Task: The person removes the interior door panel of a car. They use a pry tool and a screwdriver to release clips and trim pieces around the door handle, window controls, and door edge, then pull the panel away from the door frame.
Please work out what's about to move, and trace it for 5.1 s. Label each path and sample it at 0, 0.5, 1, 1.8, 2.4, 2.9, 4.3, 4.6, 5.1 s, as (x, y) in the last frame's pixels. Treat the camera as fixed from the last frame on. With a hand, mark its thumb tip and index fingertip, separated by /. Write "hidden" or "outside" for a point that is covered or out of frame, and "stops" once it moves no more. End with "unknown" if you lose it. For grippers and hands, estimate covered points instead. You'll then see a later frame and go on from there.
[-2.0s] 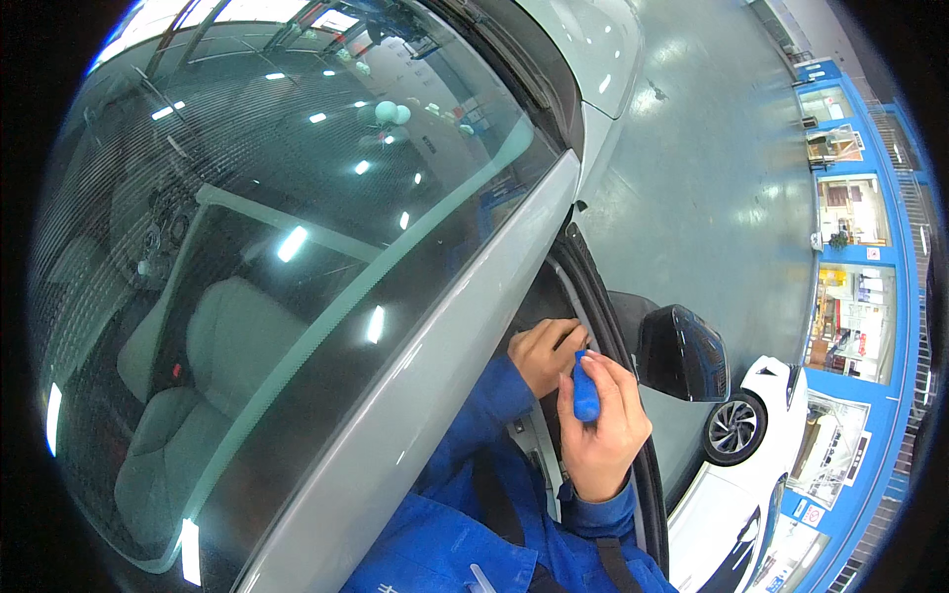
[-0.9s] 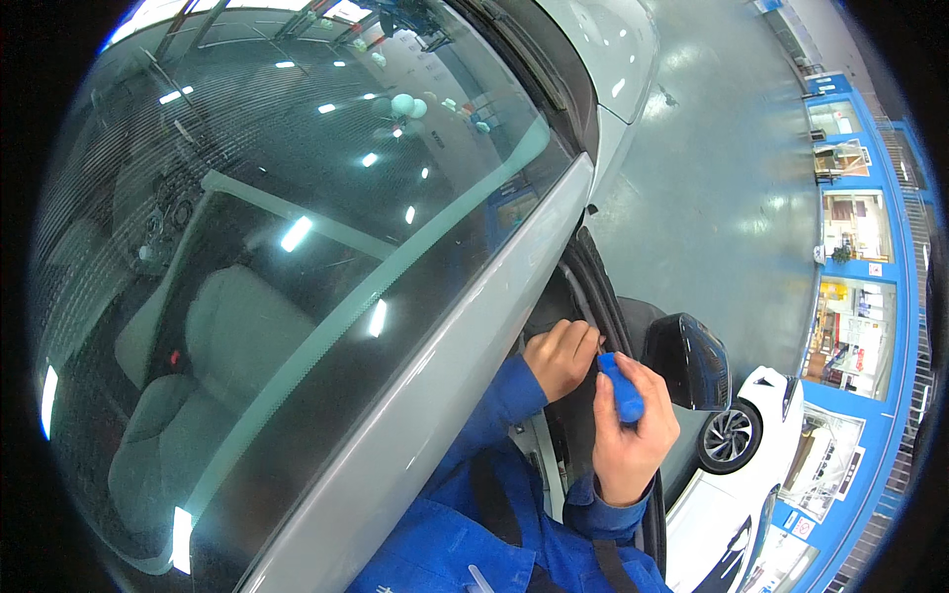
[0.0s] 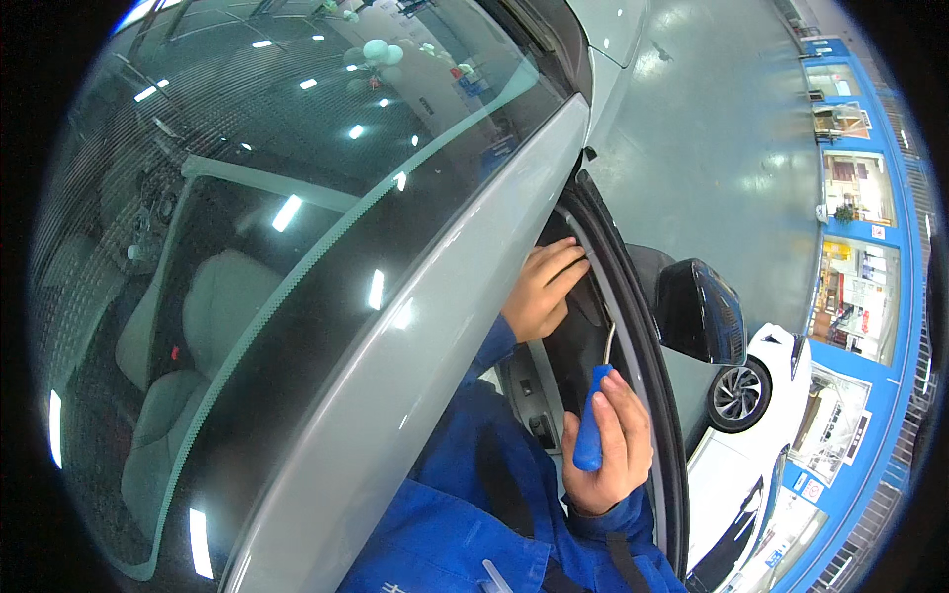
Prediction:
blue-handled pry tool: (598, 393) (609, 377) (624, 375) (584, 380) (621, 371) (633, 367) (645, 367) (618, 398) (537, 497)
small black trim cover: (587, 304) (587, 304) (587, 304) (587, 304) (587, 304) (590, 301) (569, 329) (559, 328) (463, 379)
left hand: (559, 293)/(585, 262) (571, 281)/(589, 259) (572, 281)/(589, 259) (572, 281)/(590, 260) (575, 279)/(591, 259) (578, 281)/(593, 261) (568, 344)/(582, 298) (556, 352)/(563, 308) (470, 356)/(473, 359)
right hand: (563, 413)/(592, 392) (580, 394)/(613, 371) (610, 388)/(635, 364) (538, 411)/(561, 392) (592, 392)/(629, 376) (612, 389)/(639, 372) (643, 384)/(661, 367) (605, 426)/(640, 404) (547, 499)/(557, 490)

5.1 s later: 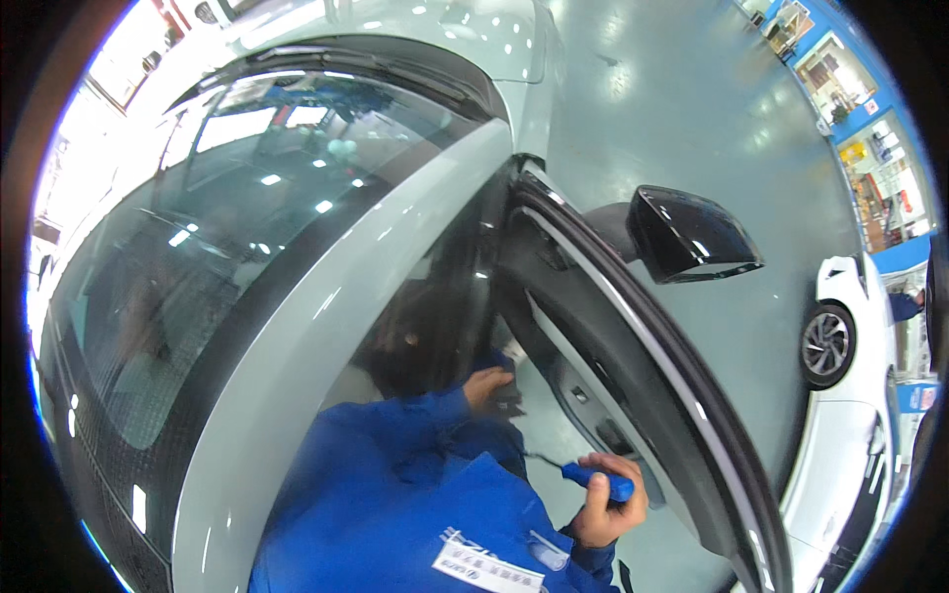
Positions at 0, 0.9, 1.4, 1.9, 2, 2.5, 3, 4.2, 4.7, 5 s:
blue-handled pry tool: (581, 474) (457, 422) (424, 357) (437, 366) (435, 366) (398, 366) (451, 371) (493, 431) (525, 420) (596, 440)
small black trim cover: (506, 397) (367, 323) (232, 313) (221, 255) hidden hidden hidden hidden hidden hidden
car door with gray interior panel: (638, 363) (638, 363) (638, 363) (638, 363) (638, 363) (638, 363) (638, 363) (677, 379) (706, 341) (716, 353)
left hand: (508, 375)/(516, 381) (364, 331)/(364, 314) (222, 299)/(226, 295) (220, 245)/(212, 254) (223, 242)/(216, 251) (370, 376)/(373, 353) (376, 327)/(372, 328) (638, 414)/(642, 403) (653, 381)/(668, 369) (650, 386)/(664, 371)
right hand: (593, 473)/(603, 461) (480, 431)/(476, 429) (440, 357)/(441, 355) (443, 367)/(443, 366) (442, 366)/(442, 365) (403, 361)/(401, 358) (425, 364)/(431, 363) (488, 422)/(490, 422) (526, 415)/(524, 417) (599, 436)/(595, 436)

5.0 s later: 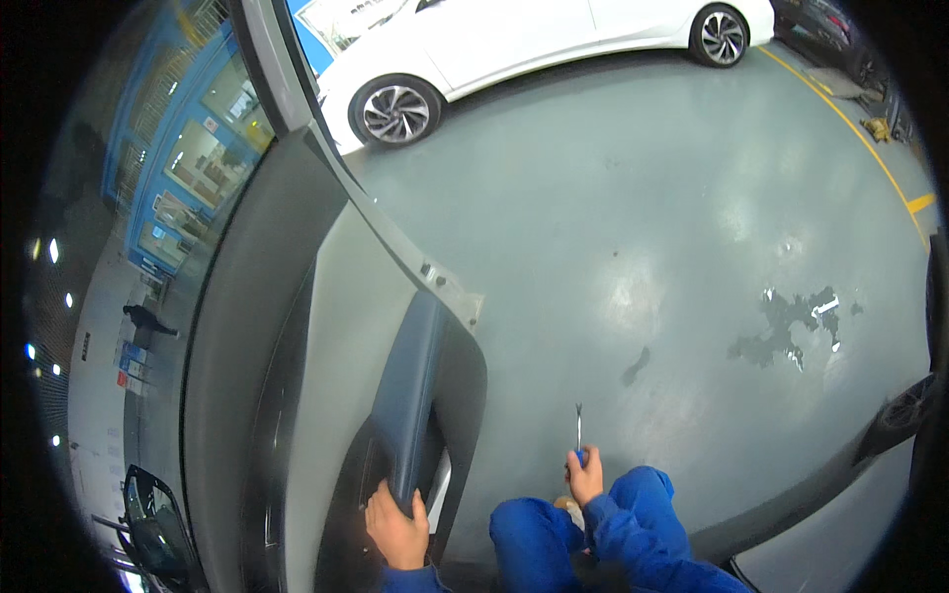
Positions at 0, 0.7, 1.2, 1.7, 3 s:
blue-handled pry tool: (580, 449) (489, 395) (466, 435) (454, 486) hidden
car door with gray interior panel: (326, 408) (279, 360) (257, 358) (255, 398) (271, 436)
left hand: (416, 494)/(385, 482) (432, 458)/(399, 446) (418, 433)/(372, 433) (419, 431)/(373, 429) (473, 515)/(471, 508)
right hand: (569, 452)/(575, 451) (490, 394)/(488, 405) (470, 433)/(464, 441) (456, 486)/(458, 491) (451, 497)/(458, 496)

